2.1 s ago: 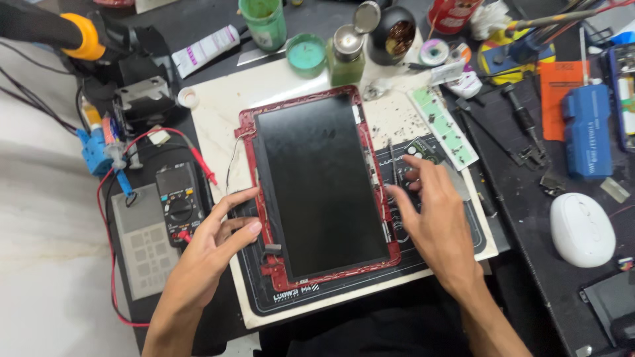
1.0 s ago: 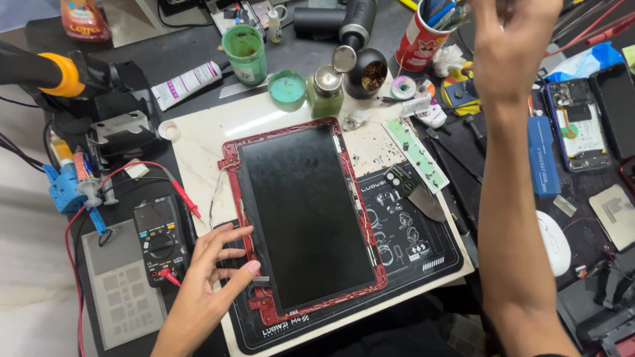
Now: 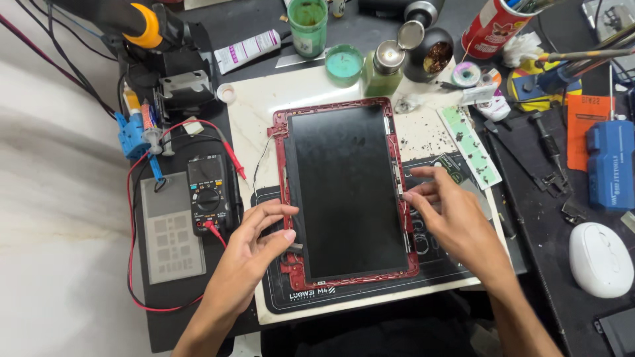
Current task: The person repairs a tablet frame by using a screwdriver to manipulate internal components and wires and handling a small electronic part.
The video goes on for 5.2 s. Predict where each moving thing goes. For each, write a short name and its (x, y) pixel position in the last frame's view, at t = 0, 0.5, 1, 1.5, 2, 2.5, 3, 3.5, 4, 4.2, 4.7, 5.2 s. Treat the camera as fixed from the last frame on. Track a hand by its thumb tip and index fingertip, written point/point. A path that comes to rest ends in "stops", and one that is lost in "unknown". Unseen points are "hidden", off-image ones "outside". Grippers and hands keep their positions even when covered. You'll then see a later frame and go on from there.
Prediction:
red-framed display panel: (344, 193) (337, 206) (345, 212) (353, 212) (349, 167) (360, 160) (362, 160) (383, 159) (373, 166) (372, 165) (359, 160) (359, 160)
left hand: (290, 235)/(296, 213) (282, 228)/(288, 217) (278, 219)/(283, 188) (305, 242)/(308, 220) (335, 223)/(322, 197) (341, 213)/(323, 191) (336, 221)/(334, 206) (348, 256)/(348, 223) (381, 254)/(389, 231) (409, 247)/(412, 238) (525, 230)/(528, 232) (512, 124)/(522, 105)
right hand: (407, 195)/(415, 173) (402, 195)/(407, 184) (399, 199)/(412, 179) (489, 186)/(478, 171) (455, 240)/(450, 223) (425, 246)/(442, 208) (429, 235)/(440, 209) (437, 223)/(449, 201) (432, 222)/(444, 208) (430, 220)/(445, 209) (437, 217)/(443, 215) (446, 222)/(453, 211)

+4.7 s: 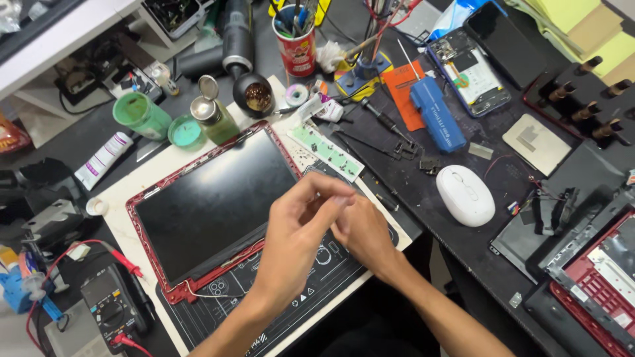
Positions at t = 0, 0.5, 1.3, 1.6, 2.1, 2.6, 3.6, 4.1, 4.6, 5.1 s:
black screwdriver with blue cap: hidden hidden (270, 2) (252, 47) (317, 67) (306, 94) (410, 39) (375, 98) stops
left hand: (344, 200)/(351, 200) (325, 118)/(325, 101) (248, 70)/(240, 56) (271, 42)/(240, 4) (315, 80)/(326, 116) (308, 78)/(332, 117) (345, 149)/(347, 149) (329, 161)/(341, 157) (340, 164)/(344, 166) (349, 139)/(345, 135)
right hand: (328, 212)/(332, 209) (318, 217)/(322, 205) outside (329, 7)/(333, 15) (336, 15)/(329, 27) (317, 58)/(306, 71) (403, 43)/(413, 31) (378, 97)/(379, 87) (377, 102)/(373, 89) (372, 104)/(373, 92)

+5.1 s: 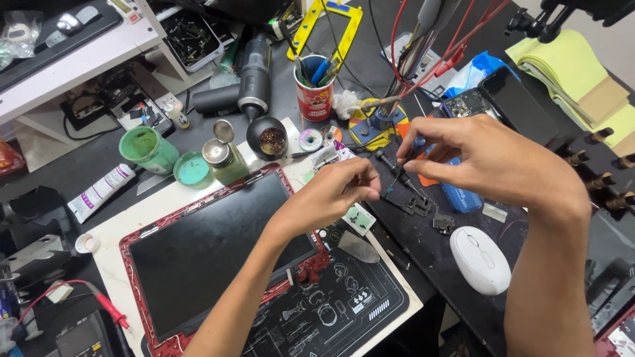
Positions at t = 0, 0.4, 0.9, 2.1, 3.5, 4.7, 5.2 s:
black screwdriver with blue cap: (405, 165) (404, 165) (445, 84) (440, 84) (413, 97) (321, 214) (316, 206)
left hand: (373, 195)/(369, 190) (367, 165)/(366, 170) (343, 140)/(346, 152) (330, 132)/(340, 141) (335, 128)/(345, 138) (304, 226)/(285, 225) (304, 228)/(285, 227)
right hand: (405, 169)/(405, 154) (401, 171)/(402, 156) (462, 82)/(461, 67) (462, 68)/(466, 56) (454, 89)/(426, 94) (327, 234)/(320, 203) (319, 220)/(320, 192)

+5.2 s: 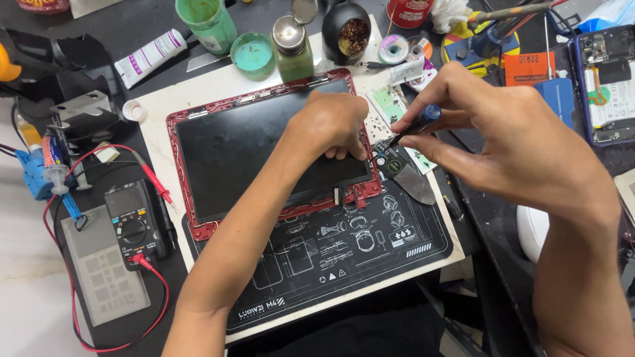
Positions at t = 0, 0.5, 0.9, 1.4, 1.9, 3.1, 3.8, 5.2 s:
black screwdriver with blue cap: (410, 130) (407, 133) (406, 113) (387, 107) (388, 112) (382, 120) (395, 123) outside
left hand: (359, 158)/(339, 153) (356, 157)/(340, 151) (359, 157)/(340, 150) (361, 154)/(345, 147) (359, 156)/(340, 150) (364, 156)/(347, 150) (362, 156)/(340, 152) (499, 168)/(513, 163)
right hand: (409, 148)/(421, 113) (411, 154)/(403, 123) (384, 127)/(421, 63) (375, 121)/(404, 84) (394, 132)/(406, 98) (387, 139)/(407, 112) (393, 132)/(407, 116) outside

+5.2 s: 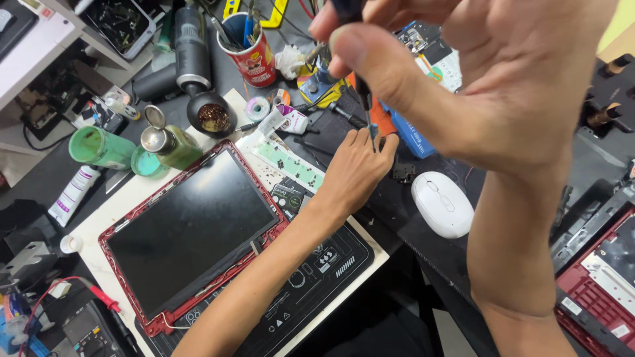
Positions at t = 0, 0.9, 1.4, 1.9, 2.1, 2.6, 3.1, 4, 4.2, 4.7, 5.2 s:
black screwdriver with blue cap: (361, 74) (231, 145) (262, 133) (249, 147) (245, 153) (242, 152) (257, 147) (261, 137) (258, 140) (254, 150) (262, 141)
small metal hinge bracket: hidden (196, 154) (209, 147) (202, 152) (200, 152) (204, 153) (215, 155) stops
left hand: (376, 157)/(382, 149) (202, 164)/(189, 135) (216, 161)/(194, 139) (213, 164)/(189, 137) (210, 166)/(187, 137) (211, 165)/(200, 144) (214, 169)/(211, 150) (221, 171)/(218, 151) (217, 166)/(215, 147) (214, 166)/(214, 158) (219, 171)/(218, 156)
right hand: (391, 85)/(398, 43) (192, 163)/(196, 137) (228, 154)/(234, 147) (213, 167)/(208, 138) (212, 165)/(208, 141) (209, 163)/(208, 143) (227, 161)/(222, 145) (232, 158)/(229, 141) (227, 161)/(222, 141) (223, 173)/(218, 149) (230, 160)/(219, 141)

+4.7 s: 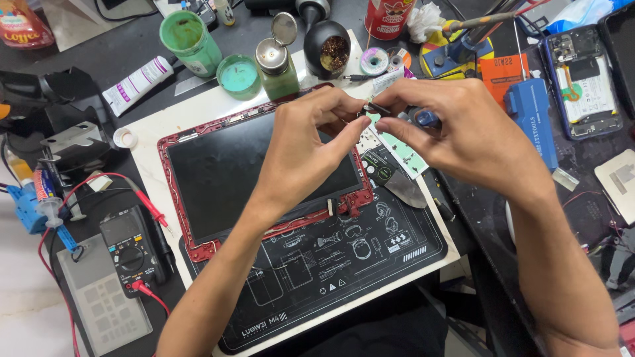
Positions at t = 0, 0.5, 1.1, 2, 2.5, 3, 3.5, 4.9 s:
black screwdriver with blue cap: (425, 119) (435, 112) (435, 105) (411, 130) (419, 219) (407, 233) (401, 229) (505, 194)
small metal hinge bracket: (372, 109) (376, 108) (371, 107) (345, 70) (356, 153) (362, 202) (362, 207) hidden
left hand: (367, 120)/(365, 111) (372, 127)/(370, 111) (365, 119)/(374, 107) (351, 104)/(344, 91) (367, 160)/(340, 152) (363, 193)/(350, 174) (361, 197)/(350, 177) (381, 191)/(362, 187)
right hand: (377, 131)/(380, 103) (387, 120)/(383, 95) (382, 118)/(385, 91) (368, 109)/(359, 90) (400, 212)/(381, 197) (392, 224)/(376, 212) (406, 231)/(377, 211) (511, 196)/(519, 190)

